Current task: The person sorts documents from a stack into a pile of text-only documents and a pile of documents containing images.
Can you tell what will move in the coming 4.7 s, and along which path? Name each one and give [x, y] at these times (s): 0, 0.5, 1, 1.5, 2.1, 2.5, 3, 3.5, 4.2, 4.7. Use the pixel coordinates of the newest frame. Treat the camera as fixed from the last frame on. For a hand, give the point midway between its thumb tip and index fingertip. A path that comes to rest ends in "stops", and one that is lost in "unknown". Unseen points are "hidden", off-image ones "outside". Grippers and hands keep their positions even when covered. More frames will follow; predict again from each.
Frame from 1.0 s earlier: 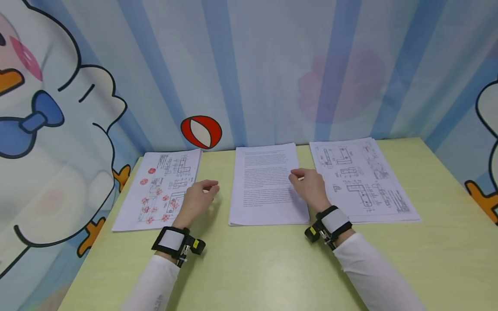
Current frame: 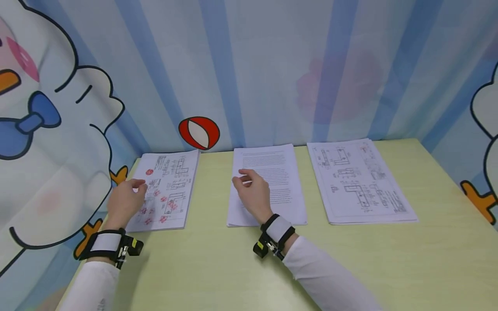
technical drawing sheet with red stamps: [158, 189] [158, 189] [161, 189] [169, 188] [183, 187] [187, 184] [190, 166] [197, 160] [211, 154] [242, 153]
left hand: [153, 182] [147, 197] [149, 199] [158, 199] [167, 198] [168, 194] [168, 182] [177, 175] [188, 174] [219, 174]
right hand: [237, 173] [216, 186] [206, 196] [201, 196] [203, 196] [213, 194] [223, 183] [234, 174] [243, 163] [272, 157]

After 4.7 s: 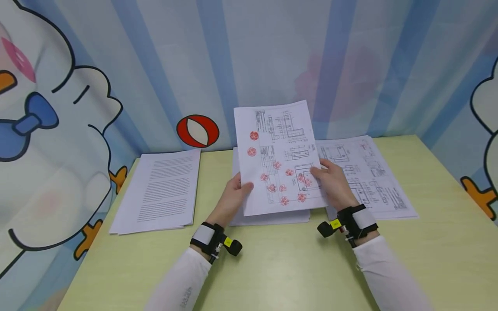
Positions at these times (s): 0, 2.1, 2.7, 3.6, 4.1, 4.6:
technical drawing sheet with red stamps: [279, 157] [355, 175] stops
left hand: [253, 174] [321, 192] [316, 191] [246, 178] [198, 177] [169, 185]

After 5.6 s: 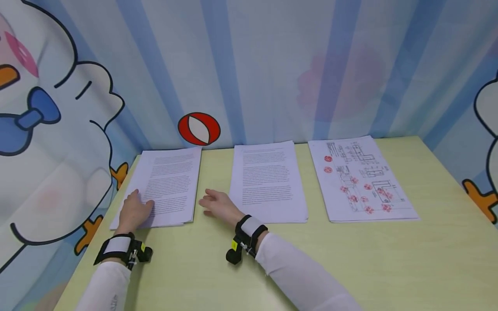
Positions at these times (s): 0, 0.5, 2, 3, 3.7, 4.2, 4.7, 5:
plain text sheet: [162, 186] [176, 184] [240, 156] [269, 179] stops
left hand: [151, 193] [158, 195] [216, 173] [237, 187] [230, 190] [205, 179] [170, 177] [158, 185]
right hand: [206, 191] [205, 190] [270, 170] [297, 190] [295, 184] [275, 173] [243, 175] [229, 177]

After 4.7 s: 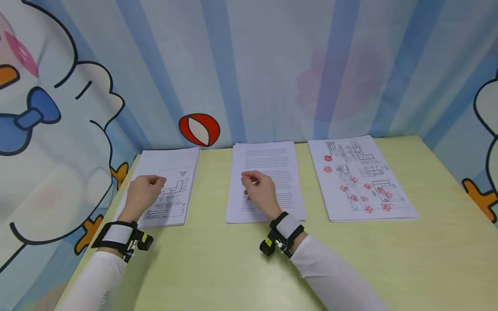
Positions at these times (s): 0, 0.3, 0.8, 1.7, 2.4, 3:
sheet with small technical drawing: [163, 187] [163, 187] [163, 187] [173, 184] [188, 183] [197, 161]
left hand: [170, 177] [158, 185] [153, 193] [165, 193] [177, 193] [175, 178]
right hand: [242, 174] [228, 176] [214, 185] [202, 191] [207, 193] [224, 176]

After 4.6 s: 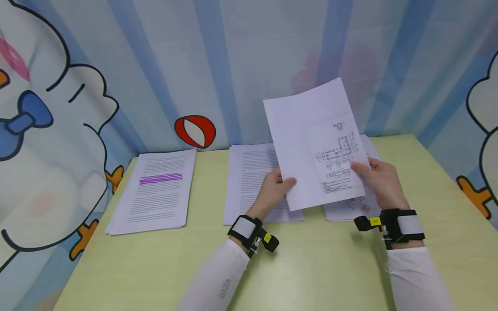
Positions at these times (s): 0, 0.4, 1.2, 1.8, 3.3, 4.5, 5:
sheet with small technical drawing: [318, 144] [338, 157] [353, 173] stops
left hand: [292, 174] [310, 184] [322, 195] [321, 200] [241, 169] [149, 186] [146, 199]
right hand: [347, 162] [365, 169] [381, 176] [382, 180] [307, 162] [216, 182] [199, 194]

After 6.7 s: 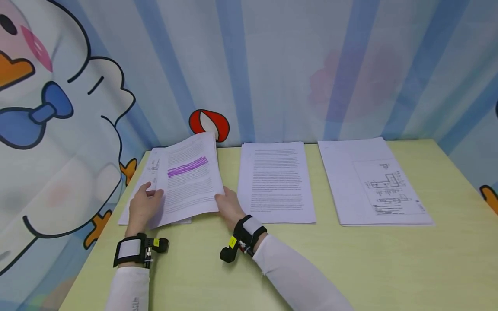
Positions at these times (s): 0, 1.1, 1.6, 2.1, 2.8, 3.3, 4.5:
text sheet with purple highlighting: [188, 179] [252, 161] [276, 176] [274, 180] stops
left hand: [161, 184] [222, 169] [246, 177] [241, 180] [232, 177] [207, 169] [149, 191]
right hand: [216, 188] [281, 168] [302, 177] [304, 181] [301, 178] [287, 169] [217, 185]

